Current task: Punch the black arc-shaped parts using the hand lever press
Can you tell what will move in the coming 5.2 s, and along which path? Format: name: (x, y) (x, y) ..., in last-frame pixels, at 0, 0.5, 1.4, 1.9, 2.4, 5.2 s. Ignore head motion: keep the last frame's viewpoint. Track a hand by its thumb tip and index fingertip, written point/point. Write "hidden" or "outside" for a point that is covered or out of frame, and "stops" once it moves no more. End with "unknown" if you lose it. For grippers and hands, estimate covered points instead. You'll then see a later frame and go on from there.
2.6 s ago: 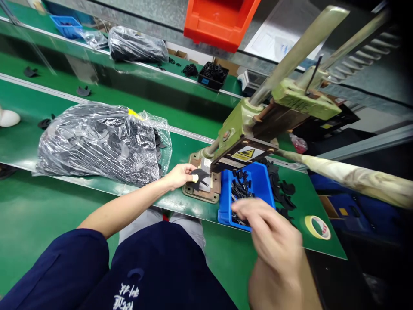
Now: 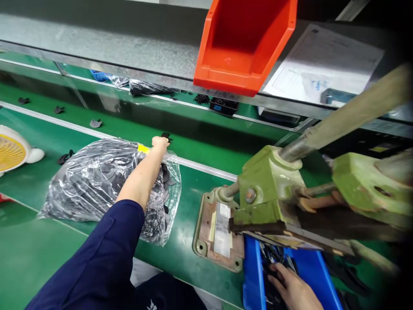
tape-wrapped press lever: (376, 257) (376, 257) (376, 257) (376, 257) (376, 257) (328, 303)

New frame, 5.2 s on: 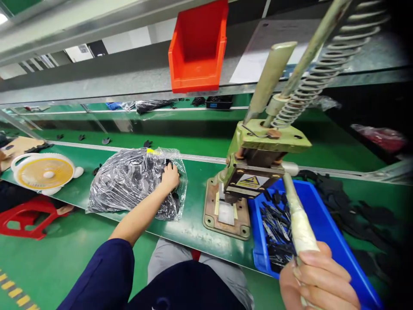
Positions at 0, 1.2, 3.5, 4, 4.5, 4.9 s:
tape-wrapped press lever: (301, 230) (305, 231) (311, 231) (312, 237) stops
black arc-shaped part: hidden (189, 190) (215, 201) stops
left hand: (176, 174)/(176, 168) (189, 193)/(190, 188) (220, 201)/(220, 197) (224, 199)/(218, 195) (221, 194)/(218, 193) (220, 193)/(215, 193)

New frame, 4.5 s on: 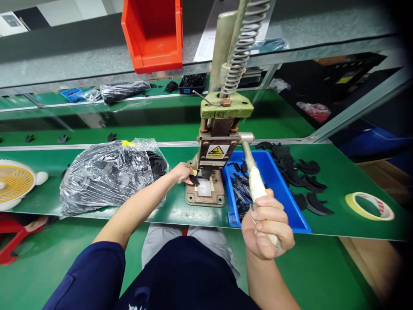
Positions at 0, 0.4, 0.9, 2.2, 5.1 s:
black arc-shaped part: hidden hidden hidden (174, 175) (197, 182)
left hand: (199, 173)/(195, 172) (197, 173)/(193, 173) (157, 184)/(162, 182) (170, 178)/(173, 175) (200, 177)/(195, 175)

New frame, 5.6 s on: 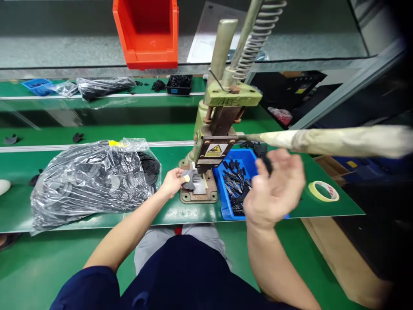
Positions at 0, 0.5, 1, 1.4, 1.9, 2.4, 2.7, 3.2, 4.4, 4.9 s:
black arc-shaped part: (189, 180) (191, 185) (185, 192) (184, 184) (148, 153) (126, 133) stops
small black plastic strip: hidden hidden hidden hidden hidden hidden (237, 182) (208, 200) (192, 175) (197, 174)
left hand: (193, 178)/(186, 174) (190, 188)/(186, 184) (174, 196)/(182, 196) (174, 187)/(181, 187) unknown
right hand: (256, 176)/(288, 153) (195, 190)/(191, 188) (232, 180)/(233, 175) (230, 186)/(231, 184) (232, 194)/(232, 195) (232, 194)/(234, 196) (235, 184)/(240, 185) (208, 203)/(211, 201) (219, 196)/(218, 194) (268, 178)/(272, 167)

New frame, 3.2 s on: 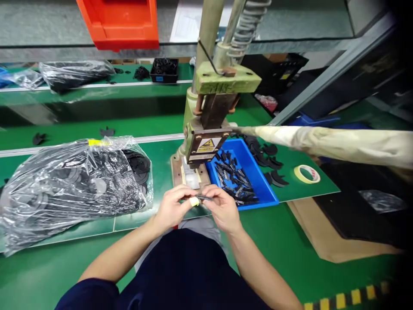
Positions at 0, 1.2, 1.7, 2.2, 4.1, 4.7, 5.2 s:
tape-wrapped press lever: (326, 141) (326, 141) (326, 141) (244, 170) (257, 169) (252, 168) (257, 169)
black arc-shaped part: hidden hidden hidden hidden (172, 178) (181, 178) (180, 176)
small black plastic strip: (202, 198) (184, 172) (189, 170) (188, 170) hidden hidden hidden
left hand: (198, 200)/(199, 197) (180, 173)/(183, 173) (181, 175)/(189, 173) (180, 178)/(190, 175) (180, 171)/(170, 172) (190, 171)/(181, 171) unknown
right hand: (203, 201)/(205, 199) (213, 192)/(211, 189) (262, 171)/(265, 159) (254, 206)/(251, 189) (248, 211)/(256, 225) stops

